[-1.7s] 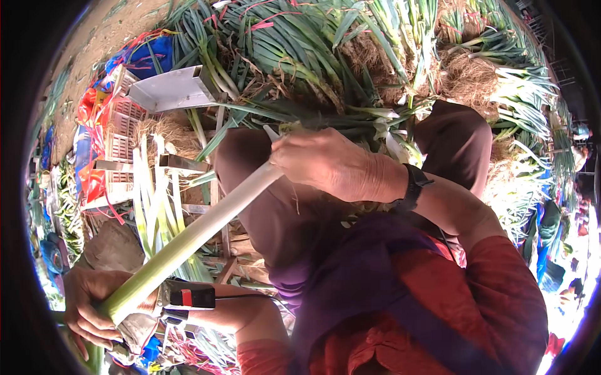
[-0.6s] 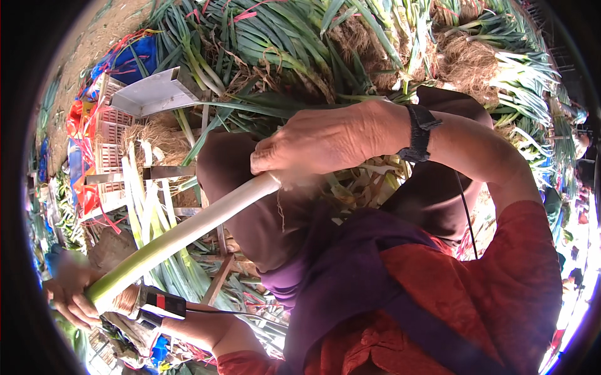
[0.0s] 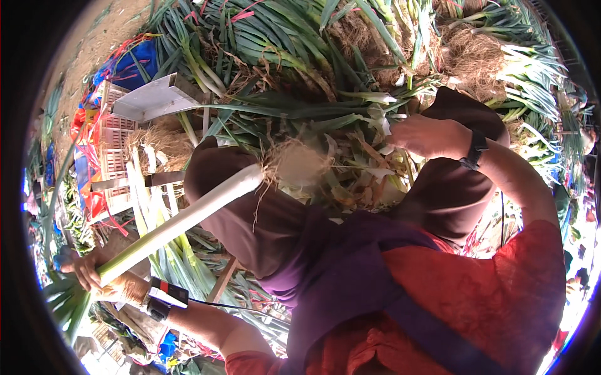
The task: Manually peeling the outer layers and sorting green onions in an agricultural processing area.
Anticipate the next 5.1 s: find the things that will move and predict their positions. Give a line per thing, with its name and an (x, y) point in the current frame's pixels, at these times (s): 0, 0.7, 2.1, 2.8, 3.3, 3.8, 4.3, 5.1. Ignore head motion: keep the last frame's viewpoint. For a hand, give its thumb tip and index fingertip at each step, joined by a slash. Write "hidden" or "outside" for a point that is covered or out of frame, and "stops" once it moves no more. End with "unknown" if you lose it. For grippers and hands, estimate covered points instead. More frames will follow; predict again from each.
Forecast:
long thick green onion: (164, 234) (154, 239) (162, 250) (164, 262) (177, 269) (173, 279) (178, 278) (115, 238)
left hand: (76, 275)/(66, 266) (76, 305)/(75, 285) (83, 339)/(73, 322) (94, 351)/(75, 328) (102, 355)/(81, 328) unknown
right hand: (404, 149)/(388, 142) (265, 188)/(273, 173) (262, 191)/(264, 180) (258, 169)/(256, 166) (297, 147)/(283, 132) (272, 185)/(273, 177) (274, 194)/(273, 185) (337, 104)/(325, 85)

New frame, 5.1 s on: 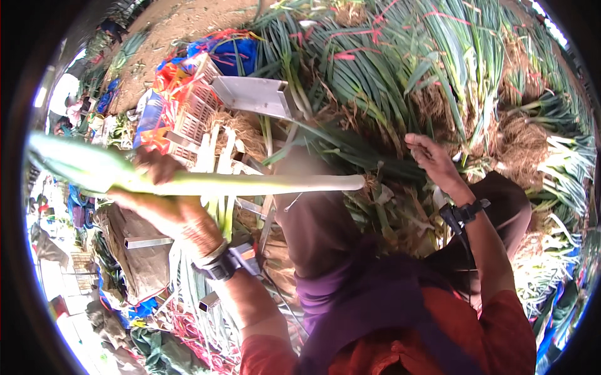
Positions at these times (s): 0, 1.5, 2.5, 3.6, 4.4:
long thick green onion: (193, 184) (333, 157) hidden hidden hidden
green onion with curved white stalk: hidden hidden hidden (401, 141) (388, 118)
left hand: (118, 188)/(140, 150) (270, 103)/(276, 94) (390, 120)/(386, 122) (395, 152)/(388, 153) (354, 74)/(349, 63)
right hand: (411, 159)/(405, 142) (398, 219)/(399, 212) (503, 147)/(501, 147) (415, 171)/(419, 179) (430, 153)/(425, 154)

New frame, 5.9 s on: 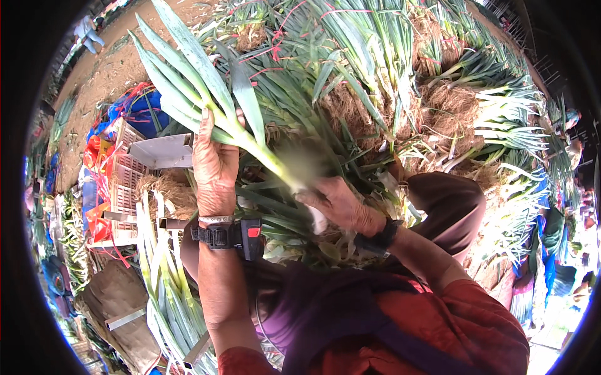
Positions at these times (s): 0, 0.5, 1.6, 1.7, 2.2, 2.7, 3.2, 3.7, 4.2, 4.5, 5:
green onion with curved white stalk: (260, 152) (276, 154) (271, 157) (271, 157) (252, 158) (216, 158) (213, 151) (237, 159) (204, 150) (205, 158) (204, 159)
pale outer onion layer: hidden hidden hidden hidden (294, 163) (321, 221) (304, 232) (306, 221) (369, 220) hidden hidden
left hand: (205, 115)/(213, 101) (240, 115)/(245, 103) (220, 112)/(228, 97) (228, 113)/(234, 98) (200, 110)/(203, 101) (148, 132)/(156, 118) (157, 118)/(168, 104) (206, 118)/(208, 117) (157, 115)/(174, 107) (151, 125)/(170, 106) (150, 137)/(160, 116)
right hand: (300, 199)/(305, 193) (285, 155)/(273, 140) (283, 171)/(283, 153) (282, 171)/(283, 154) (298, 163)/(300, 154) (335, 223)/(334, 218) (301, 238)/(296, 224) (310, 229)/(318, 216) (379, 229)/(373, 222) (311, 205)/(303, 194) (263, 189)/(262, 185)

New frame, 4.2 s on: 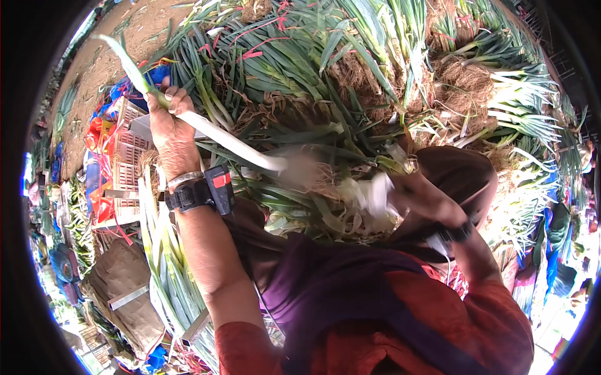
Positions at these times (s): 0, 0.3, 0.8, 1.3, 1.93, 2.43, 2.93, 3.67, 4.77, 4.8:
green onion with curved white stalk: (199, 123) (198, 130) (195, 131) (194, 133) (177, 148) (182, 146) (178, 146) (182, 146) (190, 159) (194, 162)
left hand: (149, 91)/(167, 81) (141, 101)/(161, 80) (139, 113)/(149, 91) (137, 117)/(146, 97) (108, 134)/(136, 92) (112, 132)/(141, 92) (121, 141)/(139, 112) (116, 117)/(132, 85) (164, 104)/(165, 96) (170, 103)/(174, 98)
right hand: (384, 203)/(378, 196) (311, 176)/(302, 165) (259, 160)/(258, 156) (257, 156)/(256, 150) (319, 150)/(315, 147) (261, 173)/(259, 153) (263, 163)/(265, 141) (266, 191)/(273, 179) (266, 195)/(269, 185) (269, 200)/(270, 189)

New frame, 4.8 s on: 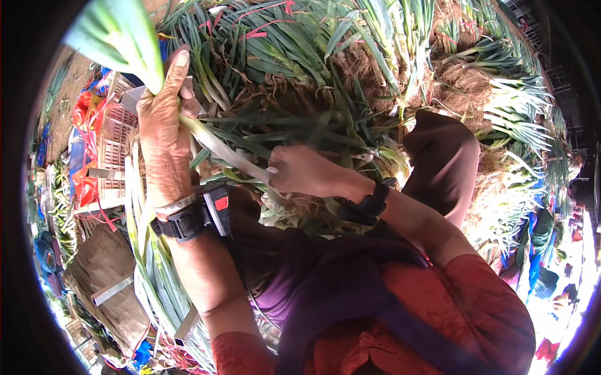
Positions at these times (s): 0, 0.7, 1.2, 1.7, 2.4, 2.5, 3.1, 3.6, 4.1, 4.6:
green onion with curved white stalk: (199, 130) (186, 125) (196, 118) (198, 128) (166, 109) (169, 108) (182, 108) (196, 105) (196, 114) (195, 119)
left hand: (184, 58)/(186, 54) (100, 87)/(131, 49) (121, 69)/(149, 41) (121, 73)/(139, 57) (92, 106)/(111, 76) (100, 101)/(117, 66) (99, 95)/(117, 61) (122, 83)/(141, 75) (126, 89)/(145, 82) (127, 96)/(142, 89)
right hand: (277, 180)/(278, 169) (286, 172)/(284, 152) (277, 168)/(282, 157) (303, 182)/(303, 167) (275, 127)/(264, 110) (249, 119)/(243, 103) (329, 79)/(330, 82) (309, 133)/(296, 118) (292, 132)/(293, 122) (308, 140)/(309, 137)

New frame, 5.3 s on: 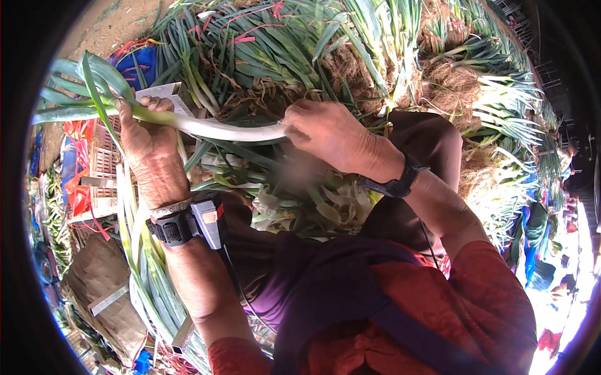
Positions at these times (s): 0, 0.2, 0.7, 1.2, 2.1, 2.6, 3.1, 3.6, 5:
green onion with curved white stalk: (190, 125) (192, 126) (197, 127) (188, 127) (185, 146) (192, 127) (202, 112) (202, 132) hidden
left hand: (120, 101)/(133, 90) (123, 100)/(137, 90) (122, 100)/(136, 91) (106, 98)/(127, 64) (122, 110)/(140, 99) (139, 108)/(150, 99) (141, 109)/(147, 100) (145, 104)/(154, 100) (254, 49)/(259, 54)
right hand: (295, 135)/(296, 127) (297, 139)/(296, 132) (294, 148)/(294, 141) (302, 110)/(301, 116) (290, 156)/(288, 149) (303, 159)/(300, 149) (326, 180)/(314, 173) (263, 184)/(267, 170) (463, 114)/(462, 107)

